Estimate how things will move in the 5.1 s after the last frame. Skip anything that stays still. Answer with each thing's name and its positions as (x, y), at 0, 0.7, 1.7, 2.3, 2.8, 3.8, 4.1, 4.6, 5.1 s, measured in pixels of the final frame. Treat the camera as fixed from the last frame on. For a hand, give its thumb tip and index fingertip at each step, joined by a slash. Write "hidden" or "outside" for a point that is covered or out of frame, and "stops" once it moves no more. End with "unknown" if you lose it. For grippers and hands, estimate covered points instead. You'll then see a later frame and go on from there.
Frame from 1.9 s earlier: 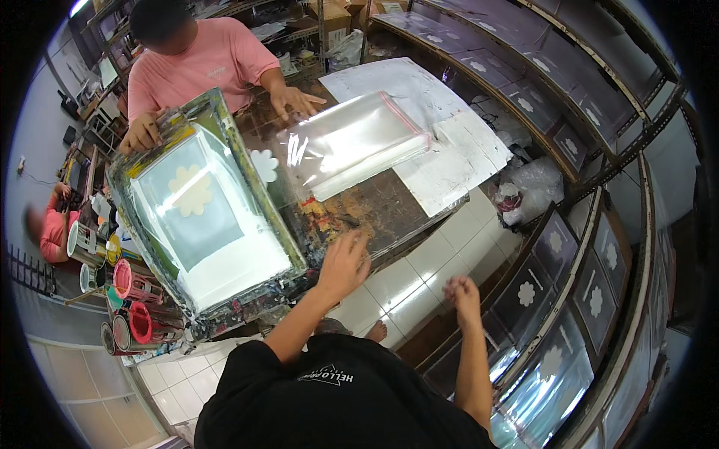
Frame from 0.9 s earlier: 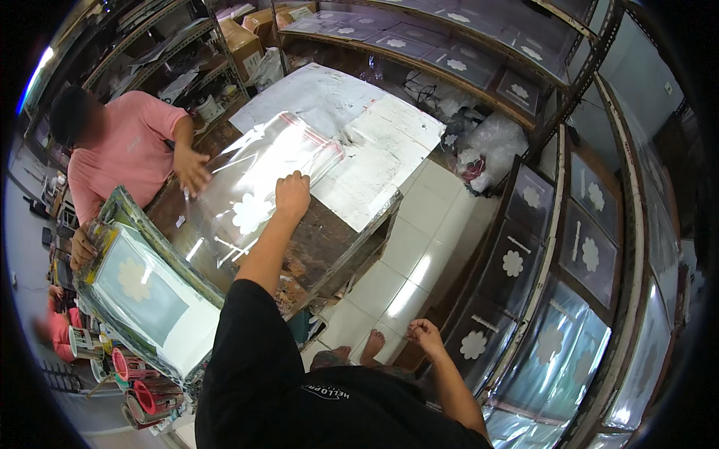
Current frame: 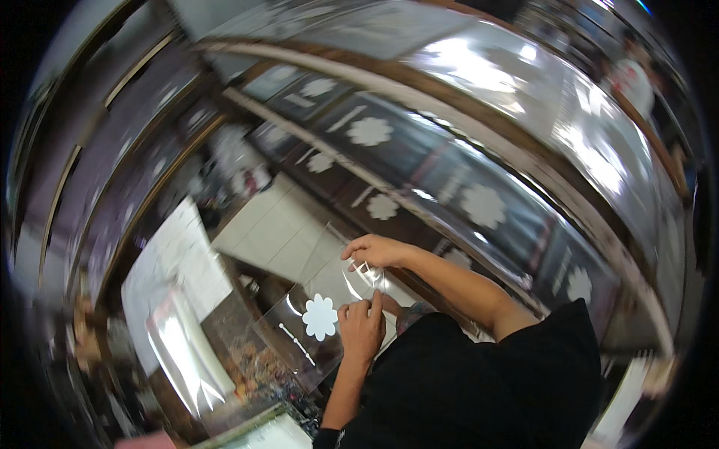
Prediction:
clear plastic bag with white flower print: (324, 314) (625, 329) (651, 235) (651, 229) (633, 214) hidden hidden hidden hidden
left hand: (380, 312)/(379, 292) (446, 310)/(448, 297) (418, 367)/(413, 366) (427, 353)/(422, 354) (422, 330)/(416, 326) (306, 326)/(296, 324) (274, 328)/(252, 333) (284, 327)/(258, 332) (285, 329)/(259, 334)

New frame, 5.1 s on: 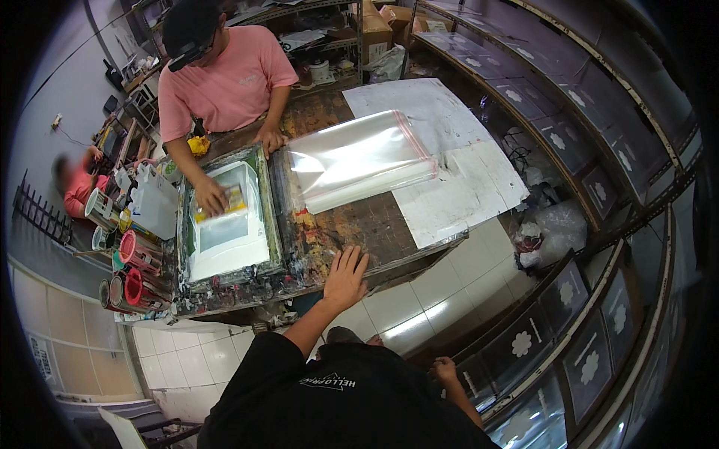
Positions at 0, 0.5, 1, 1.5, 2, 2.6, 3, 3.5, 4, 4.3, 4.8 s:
clear plastic bag with white flower print: hidden hidden hidden (264, 186) (264, 186) (346, 171) (412, 202) (461, 336) outside outside outside
left hand: (364, 283)/(366, 255) (356, 275)/(360, 250) (364, 282)/(367, 253) (366, 285)/(369, 254) (371, 277)/(367, 248) (379, 187)/(382, 173) (419, 237)/(425, 217) (415, 360)/(437, 341) (310, 381)/(327, 376) (282, 383)/(297, 380) (257, 380)/(266, 377)
right hand: (434, 362)/(433, 360) (427, 353)/(426, 352) (427, 369)/(427, 366) (431, 364)/(431, 361) (436, 357)/(435, 355) (430, 373)/(430, 370) (448, 331)/(445, 327) (455, 335)/(451, 324) (371, 422)/(384, 412) outside unknown

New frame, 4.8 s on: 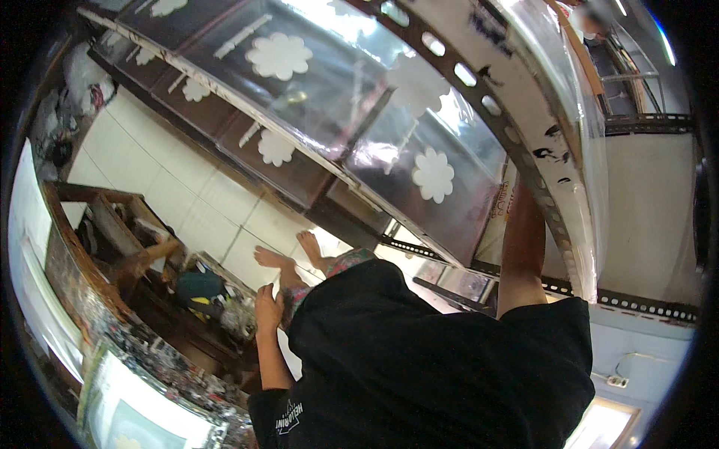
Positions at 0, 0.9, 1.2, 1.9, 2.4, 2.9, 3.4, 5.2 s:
clear plastic bag with white flower print: (419, 88) (464, 110) (471, 105) (465, 107) stops
left hand: (279, 292)/(271, 284) (292, 301)/(287, 299) (293, 307)/(287, 304) (293, 306)/(288, 303) (297, 305)/(293, 303) (275, 281)/(267, 276) (224, 277)/(215, 270) (64, 278)/(42, 291)
right hand: (503, 119)/(503, 101) (506, 151)/(506, 140) (504, 148)/(505, 137) (505, 150)/(508, 140) (506, 139)/(502, 138) (442, 80)/(443, 69) (217, 198)/(208, 195) (174, 168)/(174, 168)

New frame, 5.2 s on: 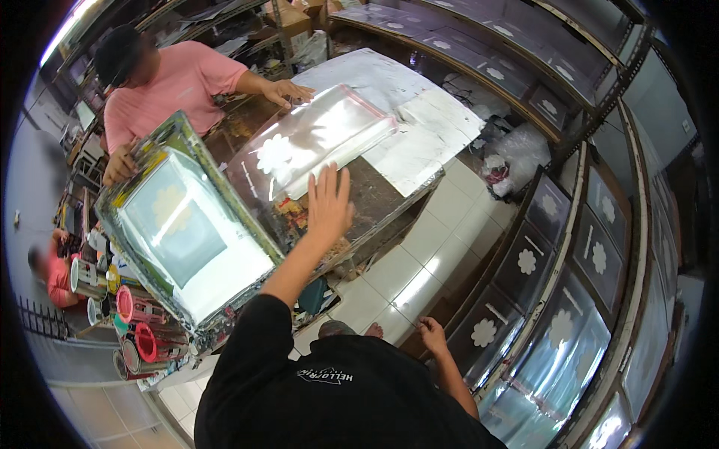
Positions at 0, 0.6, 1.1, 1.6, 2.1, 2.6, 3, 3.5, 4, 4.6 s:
clear plastic bag with white flower print: (282, 152) (321, 153) (331, 138) (414, 227) (407, 346) outside outside outside outside outside
left hand: (349, 206)/(344, 171) (372, 156)/(370, 132) (379, 130)/(380, 129) (439, 257)/(450, 253) (391, 369)/(410, 365) (365, 389)/(376, 383) (343, 377)/(349, 372) (316, 354)/(317, 348) (314, 352)/(315, 346) (312, 348)/(314, 344)
right hand: (418, 324)/(418, 319) (422, 345)/(422, 342) (420, 341)/(421, 337) (492, 280)/(491, 259) (432, 368)/(438, 355) outside outside outside outside outside

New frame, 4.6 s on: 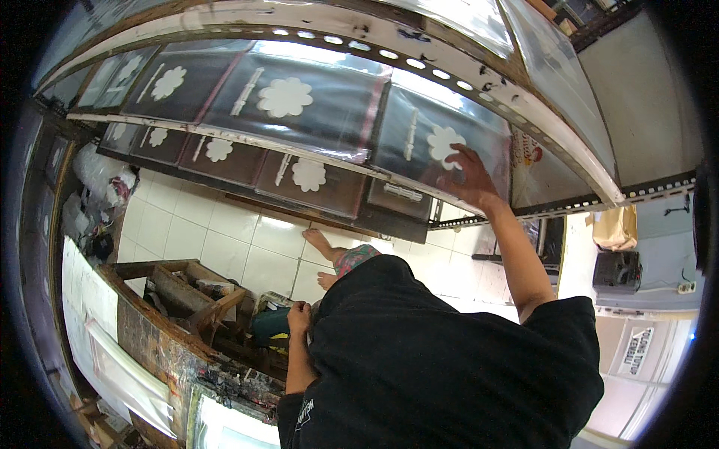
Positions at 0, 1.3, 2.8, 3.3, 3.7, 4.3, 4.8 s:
clear plastic bag with white flower print: hidden (138, 413) (97, 319) (121, 231) (237, 60) (347, 42) (348, 42)
left hand: (307, 305)/(305, 304) (158, 314)/(144, 322) (99, 276)/(97, 276) (138, 238)/(125, 229) (194, 241)/(189, 237) (263, 280)/(262, 282) (266, 288)/(267, 290)
right hand: (441, 181)/(448, 161) (212, 245)/(204, 243) (101, 233)/(105, 238) (139, 179)/(133, 184) (312, 24)/(307, 11) (413, 60)/(417, 48) (409, 53)/(411, 39)

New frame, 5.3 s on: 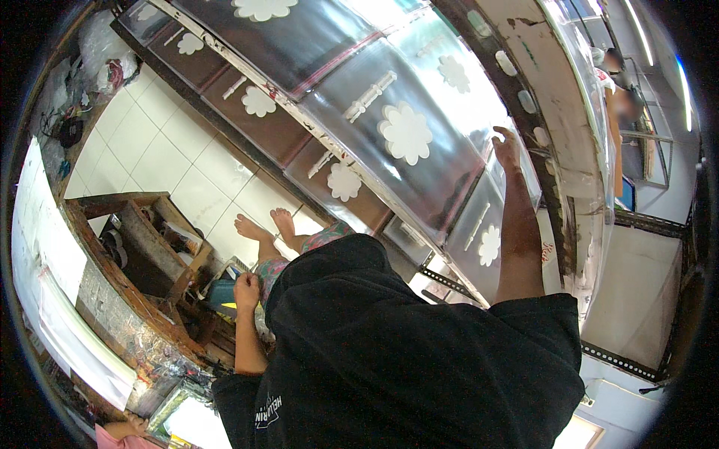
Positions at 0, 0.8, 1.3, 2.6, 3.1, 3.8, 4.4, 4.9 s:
clear plastic bag with white flower print: hidden hidden hidden (124, 385) (113, 352) (141, 257) (317, 91) (403, 139)
left hand: (254, 276)/(252, 277) (254, 275)/(253, 277) (254, 273)/(253, 274) (102, 330)/(83, 330) (119, 285)/(105, 277) (216, 220)/(213, 196) (272, 222)/(263, 188) (236, 220)/(232, 205)
right hand: (496, 139)/(497, 128) (477, 140)/(480, 135) (483, 127)/(489, 121) (351, 79)/(345, 71) (176, 223)/(154, 199) (194, 180)/(185, 159) (444, 134)/(441, 112) (464, 202)/(466, 188)

